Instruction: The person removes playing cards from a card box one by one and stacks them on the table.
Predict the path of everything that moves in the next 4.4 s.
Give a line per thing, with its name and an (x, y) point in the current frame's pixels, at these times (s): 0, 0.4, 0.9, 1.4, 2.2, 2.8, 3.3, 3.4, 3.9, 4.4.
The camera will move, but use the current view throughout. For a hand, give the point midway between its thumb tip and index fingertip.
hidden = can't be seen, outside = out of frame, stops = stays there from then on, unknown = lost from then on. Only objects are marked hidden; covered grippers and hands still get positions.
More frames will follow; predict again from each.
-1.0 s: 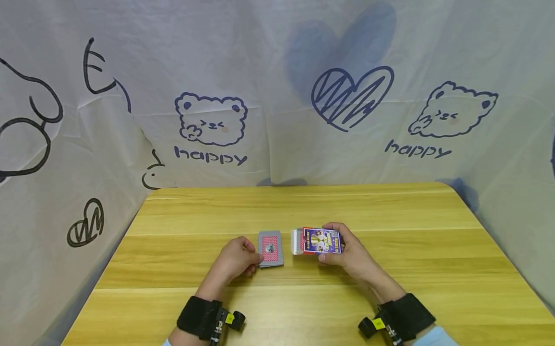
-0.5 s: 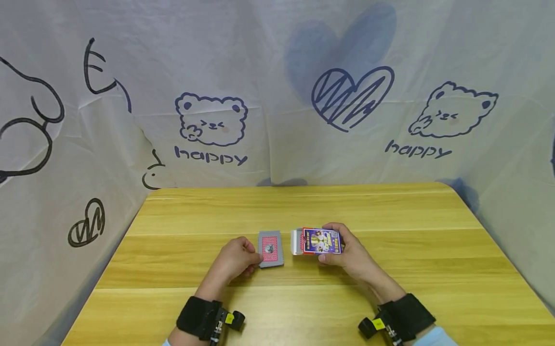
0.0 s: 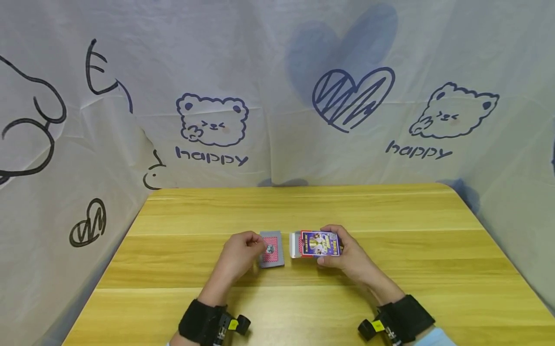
purple and red card box: (318, 244) (314, 249) (311, 253) (311, 253) (314, 249) (316, 248) (316, 248) (316, 248) (320, 243) (320, 244)
red-backed playing card: hidden hidden (289, 254) (290, 255) (289, 251) (284, 249) (283, 253) (282, 254) (270, 242) (267, 237)
left hand: (265, 243) (283, 243) (283, 251) (286, 253) (279, 243) (274, 236) (268, 241) (267, 241) (256, 234) (253, 236)
right hand: (316, 240) (312, 245) (308, 248) (307, 249) (310, 246) (311, 244) (311, 245) (312, 245) (315, 240) (316, 240)

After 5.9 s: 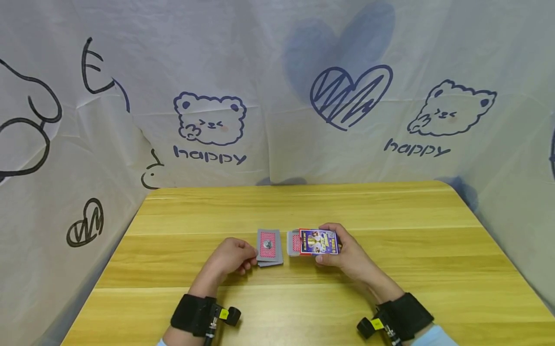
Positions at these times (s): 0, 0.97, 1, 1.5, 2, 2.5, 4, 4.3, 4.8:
purple and red card box: (319, 242) (319, 242) (319, 242) (314, 246) (311, 250) (314, 247) (318, 244) stops
red-backed playing card: (268, 244) (272, 258) stops
red-backed playing card: (295, 243) (294, 244) (294, 244) (291, 248) (288, 251) (288, 250) (277, 245) (276, 245) (271, 240)
left hand: (256, 251) (255, 252) (255, 251) (278, 244) (283, 248) (278, 248) (267, 233) (265, 233) (259, 234)

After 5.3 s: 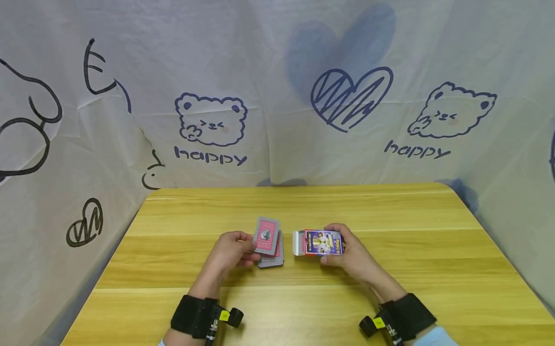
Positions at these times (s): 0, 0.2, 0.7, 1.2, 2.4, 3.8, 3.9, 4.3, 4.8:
purple and red card box: (322, 242) (322, 243) (322, 243) (322, 244) (318, 246) (311, 255) (311, 254) stops
left hand: (255, 238) (254, 238) (256, 243) (259, 245) (269, 243) (283, 249) (282, 249) (277, 241) (273, 242)
right hand: (319, 240) (319, 240) (319, 240) (319, 240) (315, 243) (307, 250) stops

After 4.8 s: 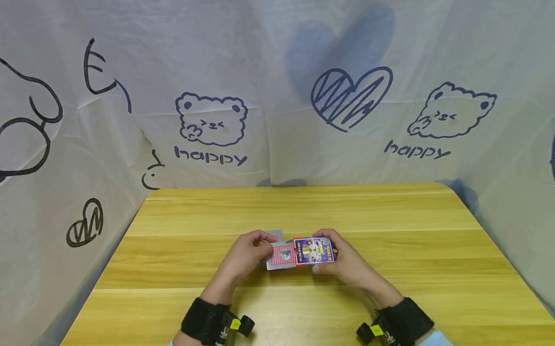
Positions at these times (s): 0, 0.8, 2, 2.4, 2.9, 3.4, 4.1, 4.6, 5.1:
purple and red card box: (314, 251) (317, 244) (319, 241) (319, 241) (318, 242) (318, 242) (318, 243) (314, 246) (311, 252)
red-backed playing card: (284, 256) (285, 241) (265, 235) (266, 239) (270, 241) (270, 244) (273, 237) stops
left hand: (273, 242) (275, 245) (252, 224) (255, 229) (258, 231) (258, 232) (258, 235) (281, 239) (287, 249)
right hand: (310, 247) (313, 242) (316, 237) (316, 238) (316, 238) (316, 238) (315, 240) (312, 243) (307, 248)

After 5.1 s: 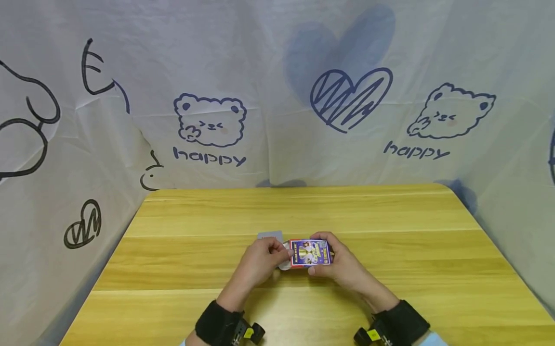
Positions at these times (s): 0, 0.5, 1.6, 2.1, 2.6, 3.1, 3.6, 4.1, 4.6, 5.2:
purple and red card box: (310, 253) (311, 252) (314, 248) (313, 250) (315, 251) (319, 245) stops
red-backed playing card: (289, 253) (289, 253) (285, 247) (283, 253) (276, 256) (262, 238) (267, 242) (264, 237) (268, 244) (269, 248)
left hand: (286, 250) (284, 251) (275, 236) (277, 240) (268, 241) (253, 234) (255, 238) (253, 237) (257, 241) (257, 246)
right hand: (306, 249) (307, 249) (310, 245) (309, 246) (311, 247) (316, 241) stops

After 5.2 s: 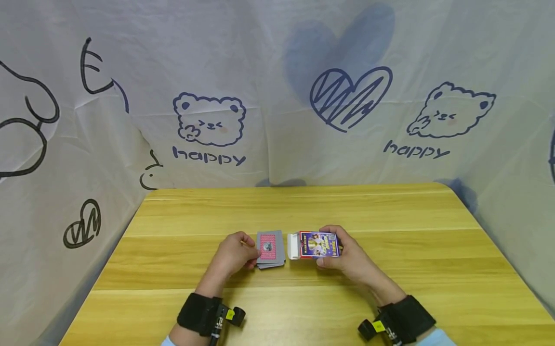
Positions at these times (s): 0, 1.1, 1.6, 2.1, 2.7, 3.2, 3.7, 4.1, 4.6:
purple and red card box: (318, 244) (313, 248) (310, 253) (311, 253) (314, 248) (317, 244) (319, 242) stops
red-backed playing card: hidden hidden hidden (288, 254) (288, 249) (285, 244) (286, 241) (278, 234) (265, 228)
left hand: (256, 246) (273, 242) (286, 253) (286, 254) (277, 247) (271, 239) (273, 237) (265, 231) (253, 223)
right hand: (315, 241) (311, 245) (307, 249) (307, 249) (310, 245) (313, 241) (315, 239) stops

